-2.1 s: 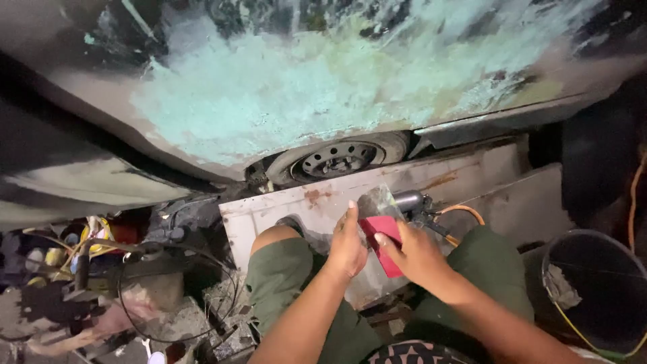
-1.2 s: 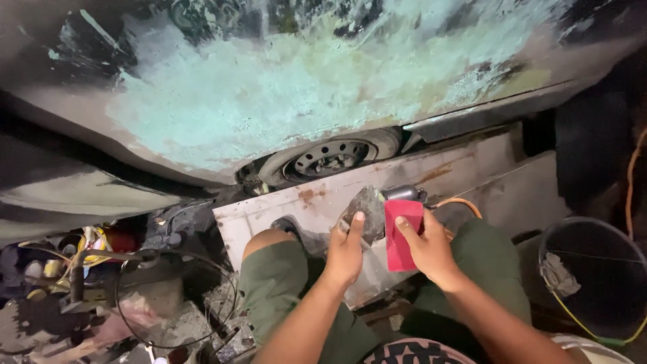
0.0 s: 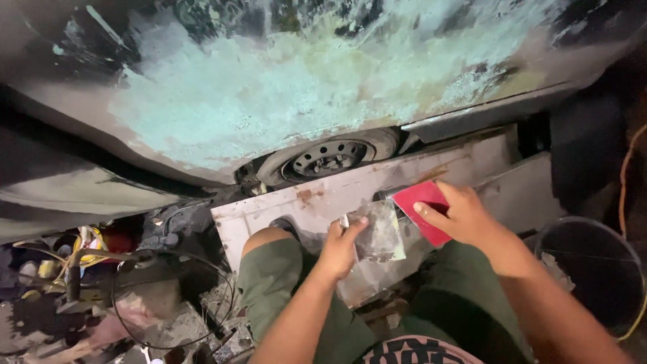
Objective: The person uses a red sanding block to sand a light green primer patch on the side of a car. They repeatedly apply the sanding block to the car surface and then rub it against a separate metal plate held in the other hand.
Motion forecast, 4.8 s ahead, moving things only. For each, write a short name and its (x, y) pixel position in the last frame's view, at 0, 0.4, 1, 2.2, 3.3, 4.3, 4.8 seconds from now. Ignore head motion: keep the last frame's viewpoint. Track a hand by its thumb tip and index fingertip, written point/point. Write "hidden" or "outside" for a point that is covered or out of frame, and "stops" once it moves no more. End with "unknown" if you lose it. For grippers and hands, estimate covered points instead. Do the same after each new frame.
red rectangular sanding block: (426, 210) (411, 219) (432, 234) (389, 241) (405, 219) (416, 221) (415, 270)
metal scraper plate: (376, 232) (370, 227) (368, 214) (361, 205) (363, 211) (373, 216) (384, 253)
left hand: (364, 220)/(368, 218) (355, 221)/(361, 219) (350, 215)/(357, 216) (344, 204)/(356, 200) (335, 212)/(349, 210) (333, 202)/(369, 209) (376, 235)/(379, 226)
right hand: (418, 209)/(434, 210) (404, 224)/(418, 212) (427, 231)/(436, 230) (381, 234)/(391, 229) (399, 211)/(410, 206) (408, 216)/(416, 211) (405, 263)/(414, 259)

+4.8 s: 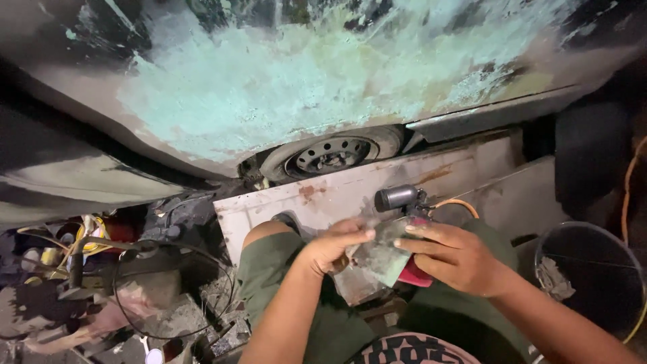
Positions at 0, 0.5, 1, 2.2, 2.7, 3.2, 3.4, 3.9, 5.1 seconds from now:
red rectangular sanding block: (416, 269) (421, 219) (384, 240) (401, 231) (398, 221) (427, 221) (415, 218) (452, 200) (420, 222)
metal scraper plate: (385, 252) (383, 223) (376, 199) (366, 203) (365, 209) (360, 202) (386, 209) (402, 248) (403, 227)
left hand: (378, 234)/(381, 226) (368, 220)/(361, 203) (357, 202)/(345, 203) (344, 206)/(339, 209) (350, 205)/(349, 196) (349, 205)/(350, 194) (380, 224)/(385, 205) (396, 256)/(387, 260) (386, 258)/(406, 231)
right hand: (406, 262)/(415, 259) (415, 212)/(426, 215) (374, 237)/(388, 237) (394, 222)/(404, 223) (421, 223)/(398, 213) (431, 216)/(434, 206) (420, 211)/(425, 199) (459, 194)/(463, 186) (424, 217)/(420, 206)

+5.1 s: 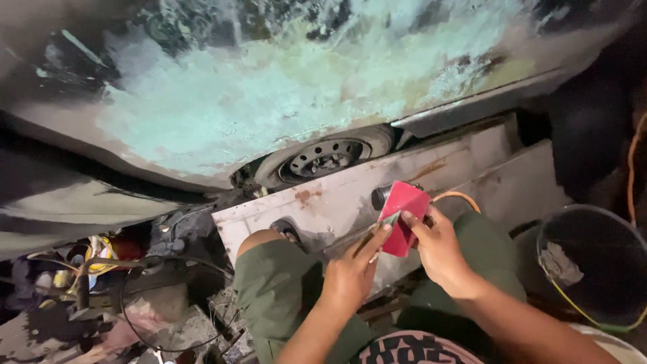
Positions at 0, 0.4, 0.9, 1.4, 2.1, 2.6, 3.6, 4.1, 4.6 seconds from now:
red rectangular sanding block: (403, 217) (413, 211) (395, 243) (402, 236) (440, 145) (488, 26) (417, 127) (454, 78) (485, 73)
metal scraper plate: (385, 224) (364, 241) (358, 239) (365, 253) (322, 227) (333, 223) (358, 213) (353, 216) (352, 215)
left hand: (371, 256)/(386, 228) (362, 261)/(365, 241) (347, 240)/(353, 231) (362, 262)/(371, 235) (301, 232)/(292, 244) (315, 223)/(308, 228) (343, 207)/(324, 219) (334, 211)/(318, 222) (335, 211)/(325, 216)
right hand: (406, 213)/(403, 202) (424, 207)/(420, 195) (410, 256)/(390, 246) (411, 229)/(405, 223) (448, 144)/(448, 145) (494, 25)/(488, 20) (417, 134)/(415, 136) (459, 75)/(454, 73) (471, 90)/(488, 57)

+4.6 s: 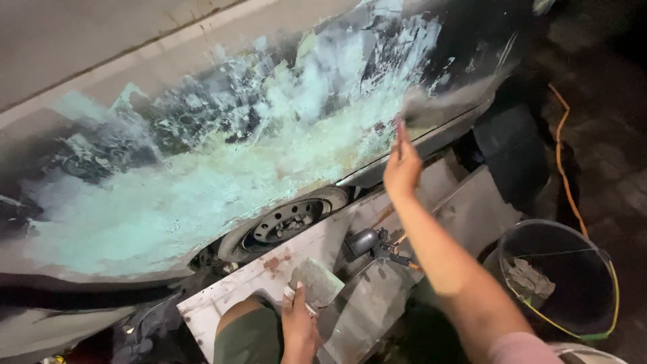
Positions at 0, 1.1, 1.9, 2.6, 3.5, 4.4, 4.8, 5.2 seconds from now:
red rectangular sanding block: (401, 134) (415, 144) (397, 146) (409, 126) (369, 169) (336, 269) (368, 276) (351, 281)
metal scraper plate: (315, 283) (307, 285) (306, 284) (306, 285) (307, 287) (313, 295) (296, 299) (312, 309)
left hand: (296, 285)/(290, 289) (286, 289)/(278, 301) (286, 289)/(273, 301) (284, 287)/(281, 295) (285, 289)/(281, 294) (290, 296)/(282, 296) (276, 306)/(269, 298) (332, 317)/(327, 299)
right hand: (394, 150)/(400, 122) (413, 141)/(416, 153) (402, 145)/(399, 141) (408, 133)/(406, 139) (373, 166)/(376, 168) (345, 265)/(331, 261) (377, 284)/(371, 280) (347, 280)/(350, 269)

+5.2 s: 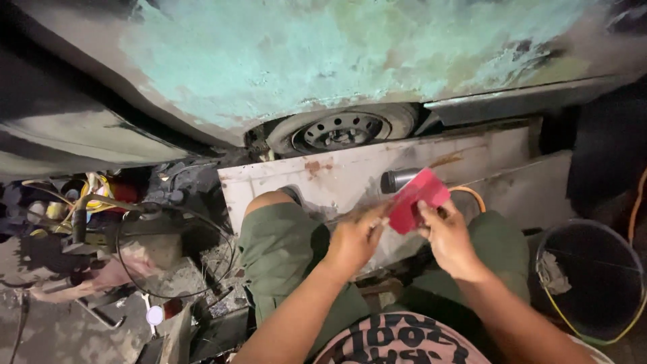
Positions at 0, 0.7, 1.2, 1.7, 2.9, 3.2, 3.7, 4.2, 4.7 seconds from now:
red rectangular sanding block: (418, 200) (416, 208) (419, 216) (408, 201) (408, 211) (427, 190) (394, 228) (422, 232) (417, 218)
metal scraper plate: (371, 210) (383, 220) (347, 191) (387, 207) (368, 219) (370, 216) (361, 233) (364, 223) (395, 223)
left hand: (389, 224)/(390, 207) (370, 207)/(374, 205) (343, 203)/(337, 196) (377, 222)/(388, 204) (370, 223)/(378, 205) (361, 229)/(362, 225) (348, 215)/(353, 218) (345, 220)/(353, 221) (370, 251)/(391, 228)
right hand: (416, 197)/(419, 189) (423, 221)/(414, 198) (437, 224)/(415, 215) (410, 202)/(413, 192) (413, 208)/(416, 203) (435, 190)/(436, 183) (406, 233)/(390, 226) (418, 243)/(417, 231) (426, 219)/(423, 216)

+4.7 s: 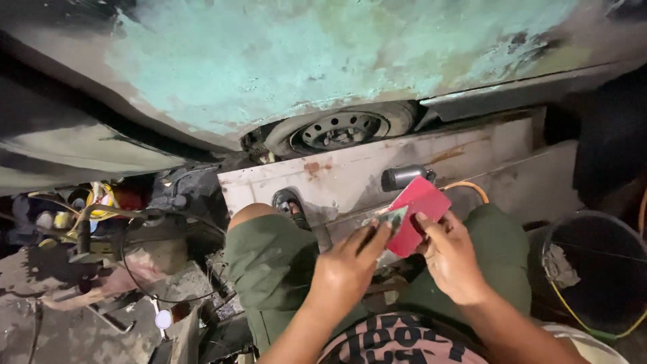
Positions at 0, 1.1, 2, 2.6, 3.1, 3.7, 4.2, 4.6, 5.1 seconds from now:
red rectangular sanding block: (414, 215) (412, 247) (455, 205) (408, 258) (452, 205) (402, 247) (437, 210) (411, 234) (409, 236)
metal scraper plate: (390, 221) (331, 218) (354, 218) (340, 229) (359, 249) (327, 227) (364, 233) (368, 236) (361, 244)
left hand: (366, 250)/(386, 227) (315, 231)/(323, 237) (343, 250)/(338, 266) (327, 244)/(322, 225) (350, 268)/(343, 277) (312, 235)/(319, 238) (336, 250)/(366, 238) (374, 264)/(382, 249) (347, 247)/(358, 235)
right hand: (423, 216)/(421, 213) (421, 253)/(422, 256) (463, 214)/(450, 213) (414, 258)/(413, 263) (466, 208)/(458, 199) (404, 253)/(408, 263) (448, 213)/(438, 193) (407, 239)/(407, 226) (404, 245)/(408, 224)

